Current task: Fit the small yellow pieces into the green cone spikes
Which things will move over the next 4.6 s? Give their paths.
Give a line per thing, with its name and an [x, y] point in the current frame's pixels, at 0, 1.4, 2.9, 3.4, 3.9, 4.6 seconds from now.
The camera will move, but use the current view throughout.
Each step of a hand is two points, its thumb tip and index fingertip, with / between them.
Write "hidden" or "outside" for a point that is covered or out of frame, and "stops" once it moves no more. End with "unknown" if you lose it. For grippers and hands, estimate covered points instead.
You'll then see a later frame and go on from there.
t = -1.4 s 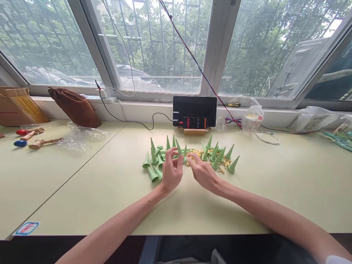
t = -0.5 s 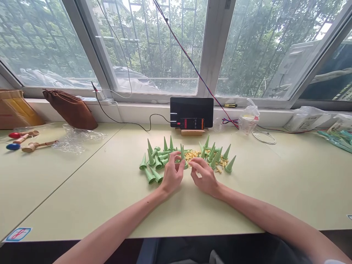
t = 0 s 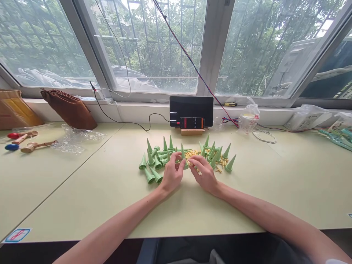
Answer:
left hand: [186, 160]/[184, 156] [188, 162]/[186, 159] [189, 163]/[189, 156] [192, 167]/[191, 162] [192, 168]/[192, 163] [193, 167]/[189, 165]
right hand: [192, 166]/[187, 161] [195, 165]/[191, 165] [194, 164]/[192, 167] [198, 162]/[194, 163] [197, 162]/[194, 162] [195, 162]/[193, 157]

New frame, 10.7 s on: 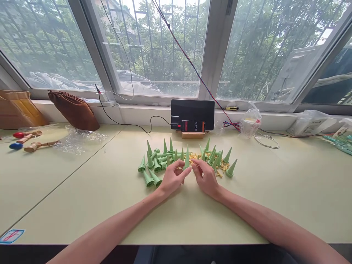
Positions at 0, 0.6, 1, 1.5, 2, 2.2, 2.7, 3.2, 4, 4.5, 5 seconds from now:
green plastic cone spike: [187, 160] [187, 160] [187, 161] [185, 160] [186, 161] [188, 160] [191, 163] [192, 164] [191, 165] [189, 169] [188, 170]
left hand: [191, 170]/[186, 170] [191, 169]/[185, 169] [192, 169]/[186, 170] [187, 163]/[185, 171] [189, 167]/[185, 169] [190, 167]/[187, 168] [192, 171]/[193, 166] [192, 170]/[194, 163] [195, 180]/[193, 165] [195, 179]/[191, 173] [193, 180]/[185, 177]
right hand: [194, 166]/[191, 162] [194, 166]/[193, 171] [194, 165]/[194, 172] [191, 169]/[190, 164] [193, 168]/[192, 167] [193, 168]/[194, 169] [195, 167]/[200, 176] [195, 167]/[201, 177] [195, 167]/[201, 176] [193, 169]/[200, 178] [192, 171]/[199, 180]

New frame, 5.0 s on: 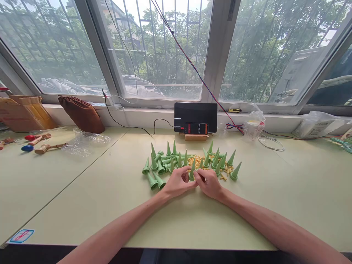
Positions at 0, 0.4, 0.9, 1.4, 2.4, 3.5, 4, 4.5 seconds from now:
left hand: [197, 182]/[189, 179] [197, 181]/[191, 178] [198, 181]/[189, 178] [198, 180]/[189, 177] [192, 168]/[191, 169] [192, 168]/[188, 179] [190, 166]/[188, 177] [186, 163]/[186, 174]
right hand: [195, 173]/[203, 183] [196, 172]/[201, 182] [195, 172]/[197, 178] [194, 172]/[194, 168] [193, 172]/[193, 170] [198, 169]/[194, 171] [195, 172]/[193, 166] [195, 174]/[195, 171]

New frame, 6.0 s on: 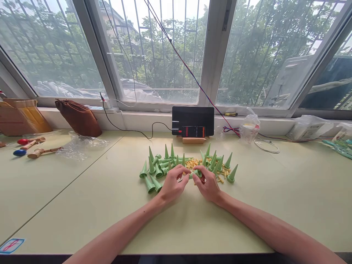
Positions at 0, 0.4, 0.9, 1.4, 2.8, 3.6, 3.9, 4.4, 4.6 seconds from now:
green plastic cone spike: [194, 175] [195, 175] [195, 175] [195, 177] [196, 180] [194, 180] [193, 181] [191, 183] [191, 183]
left hand: [189, 174]/[192, 176] [190, 172]/[187, 182] [191, 173]/[187, 184] [194, 175]/[191, 184] [195, 181]/[193, 188] [193, 177]/[199, 184] [191, 175]/[200, 178] [192, 173]/[197, 181] [193, 175]/[197, 180]
right hand: [194, 175]/[193, 172] [193, 176]/[193, 172] [192, 178]/[192, 172] [197, 177]/[195, 171] [197, 182]/[193, 173] [196, 181]/[191, 173] [197, 181]/[192, 173] stops

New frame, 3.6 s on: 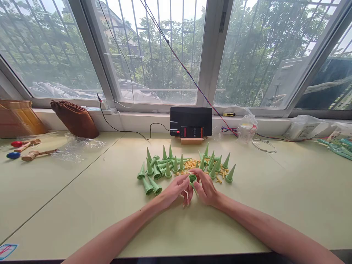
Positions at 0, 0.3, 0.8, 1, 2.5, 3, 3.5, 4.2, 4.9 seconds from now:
left hand: [191, 178]/[197, 184] [190, 176]/[199, 179] [190, 174]/[195, 182] [191, 176]/[195, 181] [193, 182]/[185, 189] [193, 185]/[185, 189] [192, 182]/[187, 188] [191, 180]/[189, 185] [191, 181]/[192, 182]
right hand: [194, 182]/[190, 174] [195, 182]/[190, 174] [197, 180]/[190, 174] [196, 180]/[190, 174] [190, 186]/[188, 177] [191, 185]/[195, 168] [193, 180]/[200, 162] [194, 176]/[203, 157] [196, 174]/[201, 155]

